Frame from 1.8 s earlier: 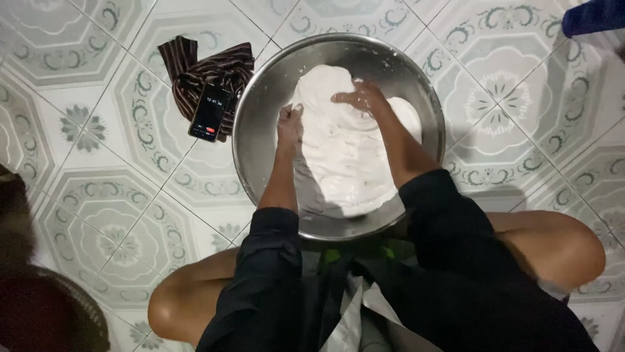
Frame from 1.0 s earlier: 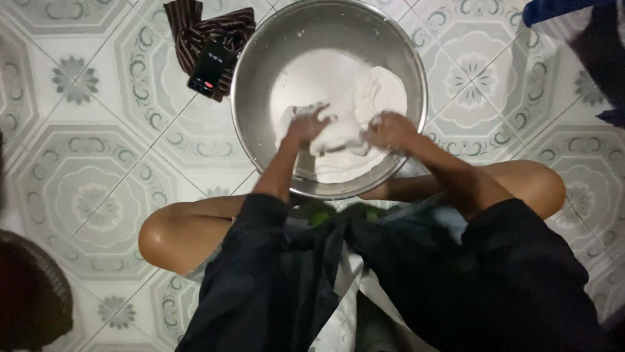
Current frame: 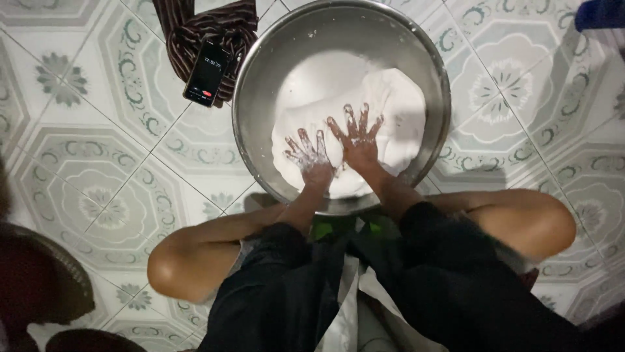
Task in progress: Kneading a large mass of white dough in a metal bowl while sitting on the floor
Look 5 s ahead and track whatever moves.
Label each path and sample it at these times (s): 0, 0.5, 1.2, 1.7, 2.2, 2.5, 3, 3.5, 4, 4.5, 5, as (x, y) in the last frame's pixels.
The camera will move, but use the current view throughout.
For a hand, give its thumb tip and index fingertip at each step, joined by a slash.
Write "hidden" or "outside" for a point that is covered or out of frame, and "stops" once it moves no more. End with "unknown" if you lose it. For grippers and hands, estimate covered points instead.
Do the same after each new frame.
white dough: (352, 135) (346, 136) (343, 135) (342, 124) (340, 131) (341, 126) (343, 119) (338, 127) (341, 114) (338, 114) (338, 107)
left hand: (332, 164)/(320, 137) (321, 156)/(302, 110) (306, 143)/(309, 121) (280, 119)/(308, 139) (295, 127)/(303, 140) (326, 182)/(323, 196) (329, 160)/(322, 164) (346, 196)/(343, 208) (365, 175)/(350, 174) (311, 184)/(309, 180) (320, 172)/(313, 174)
right hand: (344, 136)/(325, 121) (365, 163)/(373, 105) (369, 137)/(369, 103) (342, 136)/(349, 155) (350, 140)/(355, 157) (330, 160)/(338, 177) (326, 140)/(334, 158) (362, 143)/(374, 157) (352, 122)/(367, 131) (341, 157)/(352, 171) (328, 149)/(341, 157)

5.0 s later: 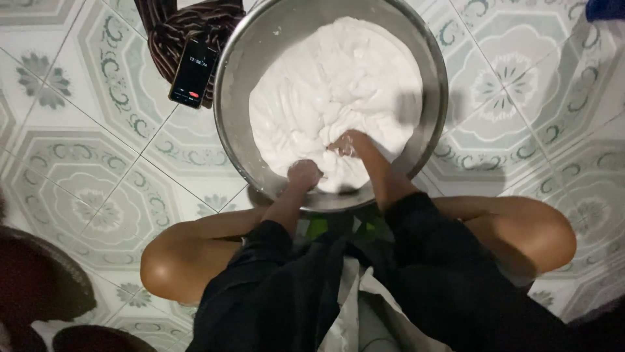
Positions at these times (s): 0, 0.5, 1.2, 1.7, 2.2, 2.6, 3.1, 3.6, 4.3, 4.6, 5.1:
white dough: (336, 104) (342, 106) (337, 99) (337, 108) (340, 105) (341, 83) (335, 99) (324, 82) (333, 104) (327, 107) (325, 98)
left hand: (318, 169)/(312, 172) (350, 181)/(346, 175) (321, 150)/(320, 154) (313, 167)/(305, 159) (335, 180)/(330, 182) (374, 149)/(366, 155) (325, 178)/(319, 176) (325, 173)/(321, 173) (326, 174)/(329, 169) (320, 170)/(316, 172) (318, 162)/(313, 166)
right hand: (326, 147)/(339, 155) (372, 147)/(372, 151) (339, 159)/(345, 162) (330, 167)/(341, 158) (362, 143)/(376, 147) (378, 91)/(383, 100) (347, 133)/(359, 140) (316, 127)/(336, 128) (339, 147)/(348, 144) (337, 159)/(353, 170) (341, 145)/(345, 145)

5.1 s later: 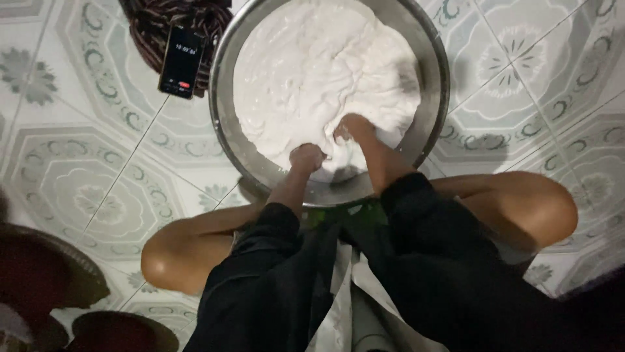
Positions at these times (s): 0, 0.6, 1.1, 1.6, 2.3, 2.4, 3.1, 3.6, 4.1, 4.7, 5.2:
white dough: (325, 86) (329, 101) (338, 83) (326, 92) (331, 77) (331, 82) (328, 84) (327, 80) (328, 98) (334, 83) (330, 89)
left hand: (321, 155)/(316, 158) (356, 172)/(350, 184) (359, 165)/(356, 171) (298, 155)/(296, 153) (309, 135)/(304, 142) (309, 134)/(301, 140) (339, 141)/(334, 145) (339, 135)/(332, 142) (334, 177)/(330, 176) (343, 163)/(336, 171) (304, 148)/(305, 162)
right hand: (344, 134)/(348, 134) (370, 124)/(380, 135) (354, 122)/(374, 127) (342, 126)/(346, 124) (302, 112)/(309, 112) (302, 111)/(309, 111) (354, 139)/(363, 143) (359, 139)/(360, 134) (327, 158)/(341, 160) (339, 144)/(337, 138) (366, 93)/(382, 100)

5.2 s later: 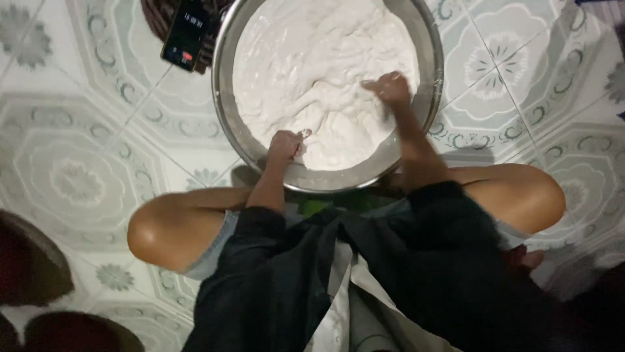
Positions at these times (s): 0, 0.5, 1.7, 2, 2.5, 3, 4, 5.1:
white dough: (325, 78) (323, 62) (317, 58) (319, 66) (308, 76) (317, 65) (319, 77) (325, 72)
large metal bowl: (327, 78) (327, 78) (312, 60) (312, 66) (305, 72) (313, 61) (314, 71) (323, 68)
left hand: (298, 132)/(297, 147) (306, 116)/(303, 128) (329, 132)/(320, 145) (321, 133)/(313, 139) (286, 141)/(282, 139) (319, 138)/(310, 142) (312, 147)/(305, 151) (337, 149)/(332, 152)
right hand: (359, 86)/(372, 95) (364, 73)/(378, 79) (349, 114)/(356, 117) (345, 113)/(350, 112) (334, 144)/(332, 146) (348, 123)/(353, 128) (349, 152)/(353, 152) (372, 128)/(375, 131)

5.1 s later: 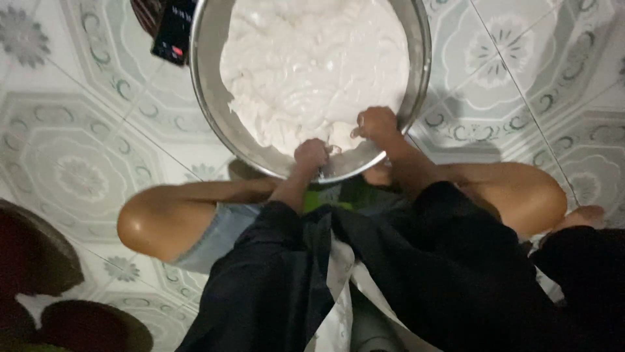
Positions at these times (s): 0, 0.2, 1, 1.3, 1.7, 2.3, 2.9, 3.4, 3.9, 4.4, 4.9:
white dough: (313, 68) (313, 55) (302, 72) (305, 73) (306, 66) (305, 77) (303, 58) (308, 76) (307, 71) (316, 71) (309, 79)
large metal bowl: (311, 65) (308, 56) (303, 74) (306, 71) (306, 68) (303, 75) (303, 58) (304, 75) (305, 73) (314, 73) (304, 77)
left hand: (327, 148)/(322, 150) (326, 139)/(324, 143) (265, 134)/(264, 130) (319, 166)/(314, 158) (319, 148)/(316, 150) (282, 141)/(278, 142) (285, 127)/(279, 134) (255, 112)/(256, 113) (305, 147)/(300, 149) (315, 144)/(307, 147) (305, 126)/(302, 124)
right hand: (362, 126)/(365, 130) (351, 114)/(357, 121) (290, 155)/(290, 152) (323, 148)/(336, 148) (322, 131)/(331, 135) (351, 131)/(359, 124) (344, 114)/(352, 114) (315, 143)/(307, 144) (325, 129)/(334, 136) (324, 118)/(329, 125) (348, 127)/(360, 122)

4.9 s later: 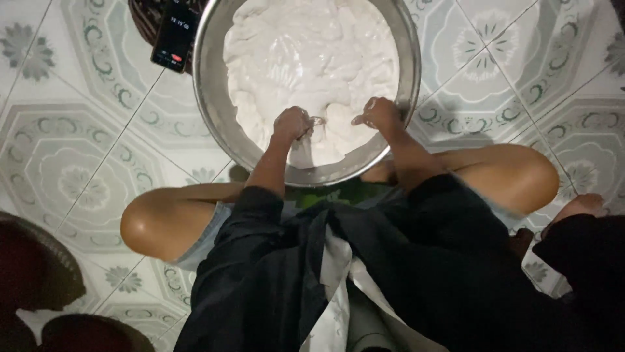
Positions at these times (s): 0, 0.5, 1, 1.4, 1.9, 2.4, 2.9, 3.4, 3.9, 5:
white dough: (311, 75) (311, 59) (308, 72) (307, 68) (315, 57) (300, 68) (301, 68) (304, 59) (298, 73) (300, 60)
large metal bowl: (307, 74) (308, 63) (304, 72) (302, 68) (312, 61) (297, 70) (300, 69) (304, 65) (293, 73) (299, 60)
left hand: (308, 122)/(306, 121) (314, 103)/(309, 112) (297, 119)/(291, 124) (309, 132)/(303, 139) (317, 112)/(310, 119) (279, 112)/(275, 118) (314, 127)/(309, 133) (328, 119)/(316, 123) (282, 134)/(278, 140) (261, 94)/(262, 100)
right hand: (351, 121)/(363, 116) (341, 106)/(353, 105) (330, 120)/(333, 122) (340, 121)/(349, 118) (354, 97)/(366, 88) (315, 131)/(329, 139) (306, 108)/(323, 111) (311, 91)/(316, 96) (340, 108)/(356, 100) (303, 133)/(303, 129)

